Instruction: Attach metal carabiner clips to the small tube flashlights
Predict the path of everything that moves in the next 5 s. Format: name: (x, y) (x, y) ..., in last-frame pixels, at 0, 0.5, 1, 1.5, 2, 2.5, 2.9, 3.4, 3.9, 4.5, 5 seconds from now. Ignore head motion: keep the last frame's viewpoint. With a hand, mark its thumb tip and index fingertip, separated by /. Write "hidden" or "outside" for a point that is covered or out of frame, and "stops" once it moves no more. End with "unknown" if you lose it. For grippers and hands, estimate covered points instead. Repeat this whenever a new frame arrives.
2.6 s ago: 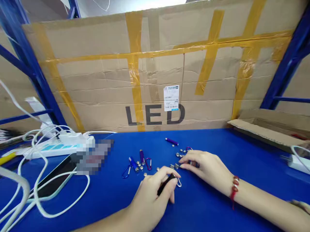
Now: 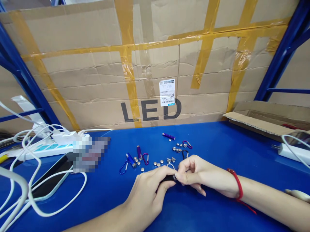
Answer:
black tube flashlight: (167, 179) (161, 172) (162, 172) (165, 177) (166, 180) (166, 180) (166, 180) (166, 180) (169, 186) (166, 179) (164, 175)
silver carabiner clip: (171, 168) (174, 174) (174, 175) (171, 168) stops
small metal end cap: (176, 177) (170, 168) (170, 169) (175, 175) (175, 179) (175, 179) (175, 178) (175, 178) (179, 186) (175, 179) (173, 173)
left hand: (173, 180)/(184, 179) (168, 170)/(172, 169) (168, 170)/(174, 167) (170, 177)/(178, 179) (170, 180)/(173, 183) (171, 181)/(174, 182) (172, 182)/(175, 180) (172, 181)/(176, 177) (175, 188)/(180, 190) (172, 180)/(176, 178) (171, 173)/(178, 174)
right hand: (174, 180)/(183, 184) (171, 168)/(172, 164) (175, 171)/(172, 168) (176, 175)/(177, 178) (172, 179)/(177, 179) (174, 185)/(183, 186) (175, 184)/(182, 184) (176, 181)/(181, 181) (179, 192)/(184, 187) (171, 179)/(179, 179) (177, 174)/(173, 172)

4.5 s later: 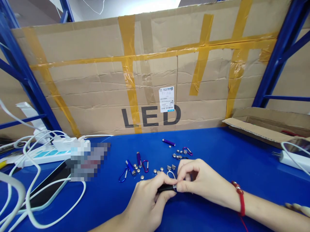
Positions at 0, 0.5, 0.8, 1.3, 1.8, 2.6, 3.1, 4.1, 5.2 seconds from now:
small metal end cap: (175, 188) (172, 181) (173, 182) (175, 186) (176, 188) (174, 186) (174, 186) (174, 186) (175, 193)
left hand: (172, 189)/(176, 187) (171, 182)/(178, 182) (170, 183)/(177, 185) (171, 187)/(176, 193) (170, 190)/(173, 194) (171, 191)/(172, 192) (171, 191)/(172, 192) (172, 191)/(173, 190) (172, 195)/(179, 203)
right hand: (170, 187)/(179, 188) (177, 182)/(173, 180) (180, 179)/(174, 179) (176, 183)/(177, 187) (175, 186)/(178, 188) (171, 184)/(177, 187) (170, 189)/(178, 188) (170, 189)/(178, 188) (171, 193)/(185, 212)

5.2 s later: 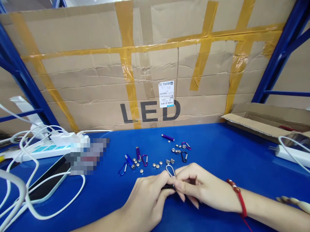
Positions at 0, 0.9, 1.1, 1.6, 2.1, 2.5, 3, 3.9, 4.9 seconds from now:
black tube flashlight: (167, 186) (146, 161) (152, 166) (156, 171) stops
left hand: (171, 187)/(178, 195) (157, 155)/(155, 150) (163, 161)/(163, 156) (168, 164)/(170, 162) stops
right hand: (170, 185)/(184, 203) (180, 162)/(194, 172) (176, 156)/(184, 164) (175, 168)/(165, 163) (174, 167)/(165, 163) (176, 164)/(166, 163) (176, 164)/(168, 161) (176, 165)/(171, 159) (175, 165)/(171, 159)

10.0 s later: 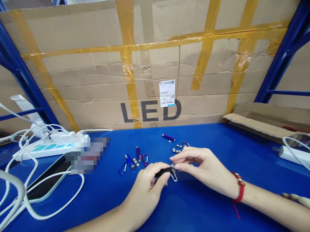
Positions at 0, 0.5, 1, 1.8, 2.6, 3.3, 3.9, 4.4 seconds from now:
black tube flashlight: (162, 172) (165, 177) (167, 181) (165, 174) (166, 180) (165, 181) (163, 178) (167, 185)
silver carabiner clip: (173, 175) (171, 172) (170, 169) hidden (170, 169) (171, 171) stops
small metal end cap: (173, 166) (176, 175) (178, 179) (173, 174) (178, 179) (176, 180) (175, 177) (179, 183)
left hand: (170, 171)/(176, 172) (173, 176)/(181, 181) (173, 181)/(186, 177) (170, 173)/(181, 172) (172, 180)/(181, 185) (168, 181)/(171, 190) (170, 177)/(172, 181) (171, 186)/(170, 189)
right hand: (174, 165)/(170, 161) (176, 180)/(176, 169) (175, 184)/(180, 190) (170, 176)/(177, 192) (176, 182)/(179, 180) (174, 185)/(180, 184) (175, 180)/(178, 180) (179, 183)/(186, 197)

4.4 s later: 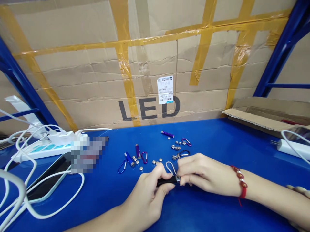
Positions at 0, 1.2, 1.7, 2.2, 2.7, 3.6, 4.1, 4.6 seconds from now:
black tube flashlight: (167, 181) (160, 171) (158, 168) (151, 152) hidden hidden hidden hidden
small metal end cap: (178, 179) hidden (189, 162) (189, 162) hidden hidden hidden hidden
left hand: (171, 182)/(169, 185) (170, 168)/(167, 169) (165, 163)/(166, 164) (154, 152)/(159, 148) (156, 168)/(151, 156) outside outside unknown
right hand: (178, 179)/(185, 192) (179, 166)/(196, 174) (181, 141)/(180, 143) (176, 146)/(173, 146) (147, 170)/(144, 160) (166, 149)/(166, 144) stops

